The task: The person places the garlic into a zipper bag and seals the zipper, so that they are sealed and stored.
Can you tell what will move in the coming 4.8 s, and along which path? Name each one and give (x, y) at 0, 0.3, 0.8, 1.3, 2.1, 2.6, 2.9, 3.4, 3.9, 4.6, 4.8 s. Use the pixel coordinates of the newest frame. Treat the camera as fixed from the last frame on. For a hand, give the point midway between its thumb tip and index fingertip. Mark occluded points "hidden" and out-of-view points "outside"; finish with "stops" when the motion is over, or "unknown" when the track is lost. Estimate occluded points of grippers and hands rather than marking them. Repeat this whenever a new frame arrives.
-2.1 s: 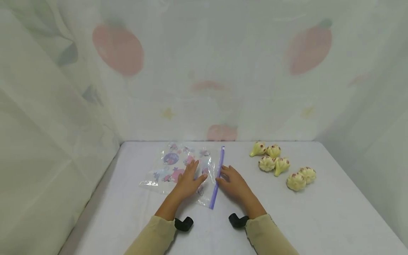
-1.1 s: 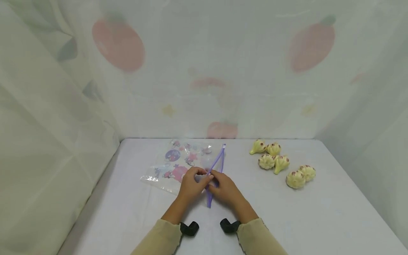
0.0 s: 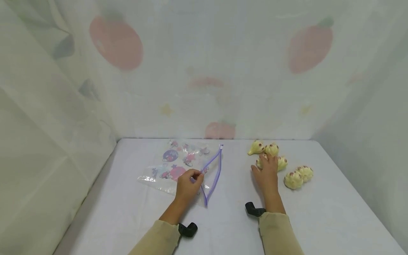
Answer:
garlic bulb: (261, 161) (260, 163) (257, 163) (255, 161) (251, 163) (243, 163) (226, 167) (228, 166) (222, 168) (216, 164) (214, 163)
right hand: (253, 161) (248, 164) (250, 164) (252, 161) (246, 163) (237, 164) (221, 168) (224, 167) (219, 172) (214, 175) (213, 175)

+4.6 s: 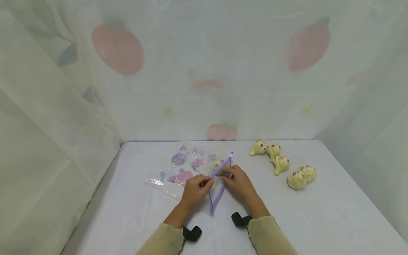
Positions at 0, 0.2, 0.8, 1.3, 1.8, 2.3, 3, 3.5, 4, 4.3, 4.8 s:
garlic bulb: (282, 164) (282, 164) (282, 164) (282, 164) (279, 163) (274, 164) (268, 165) (266, 165) (266, 165) (264, 163) (259, 161)
right hand: (218, 177) (217, 177) (229, 169) (280, 158) (272, 159) (270, 164) (265, 162) (264, 164) (262, 163) (260, 162) (255, 160)

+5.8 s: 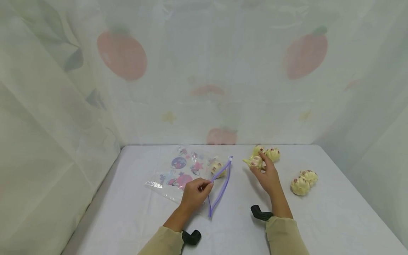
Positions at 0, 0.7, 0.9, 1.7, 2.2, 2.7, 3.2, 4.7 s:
garlic bulb: (256, 163) (253, 163) (252, 163) (245, 167) (236, 171) (231, 173) (226, 176) (218, 179)
right hand: (251, 160) (248, 162) (248, 162) (240, 168) (230, 172) (226, 173) (222, 177) (218, 181)

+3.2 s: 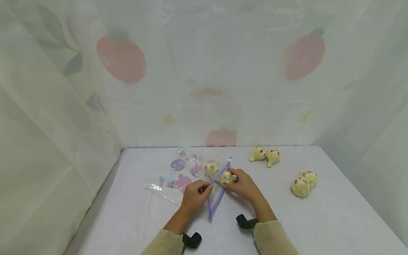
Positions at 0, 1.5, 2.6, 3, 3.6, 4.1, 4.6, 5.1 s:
garlic bulb: (225, 178) (218, 181) (207, 176) stops
garlic bulb: (300, 187) (300, 187) (300, 187) (297, 188) (292, 189) (280, 181) (257, 171) (256, 170)
right hand: (221, 178) (217, 183) (266, 170) (292, 184) (287, 187) (273, 178) (255, 165) (250, 169)

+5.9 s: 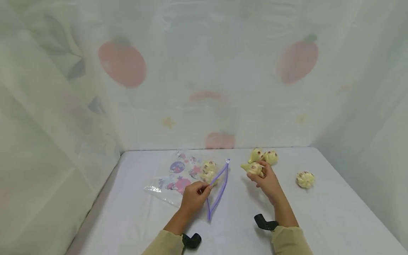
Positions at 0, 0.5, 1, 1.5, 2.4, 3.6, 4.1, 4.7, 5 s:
garlic bulb: (254, 169) (251, 174) (240, 176) (225, 178) (212, 174) (209, 170) stops
garlic bulb: (305, 180) (305, 180) (305, 180) (305, 180) (305, 180) (305, 180) (302, 179) (292, 180) (279, 178)
right hand: (248, 168) (244, 171) (233, 175) (218, 179) (213, 182) (265, 164) (297, 174) (285, 178) (273, 177)

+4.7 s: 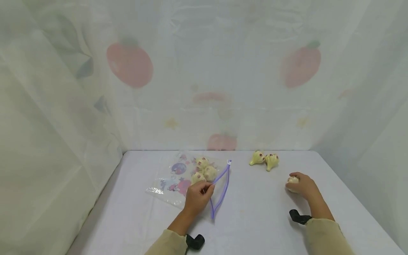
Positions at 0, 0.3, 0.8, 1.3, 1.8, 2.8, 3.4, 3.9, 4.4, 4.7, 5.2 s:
garlic bulb: (293, 183) (280, 181) (275, 182) (271, 177) (270, 174) (271, 172) (269, 165) (267, 164) (260, 166) (256, 168) (247, 171)
right hand: (286, 181) (274, 180) (266, 181) (264, 175) (264, 172) (267, 171) (266, 165) (261, 163) (253, 165) (250, 168) (242, 171)

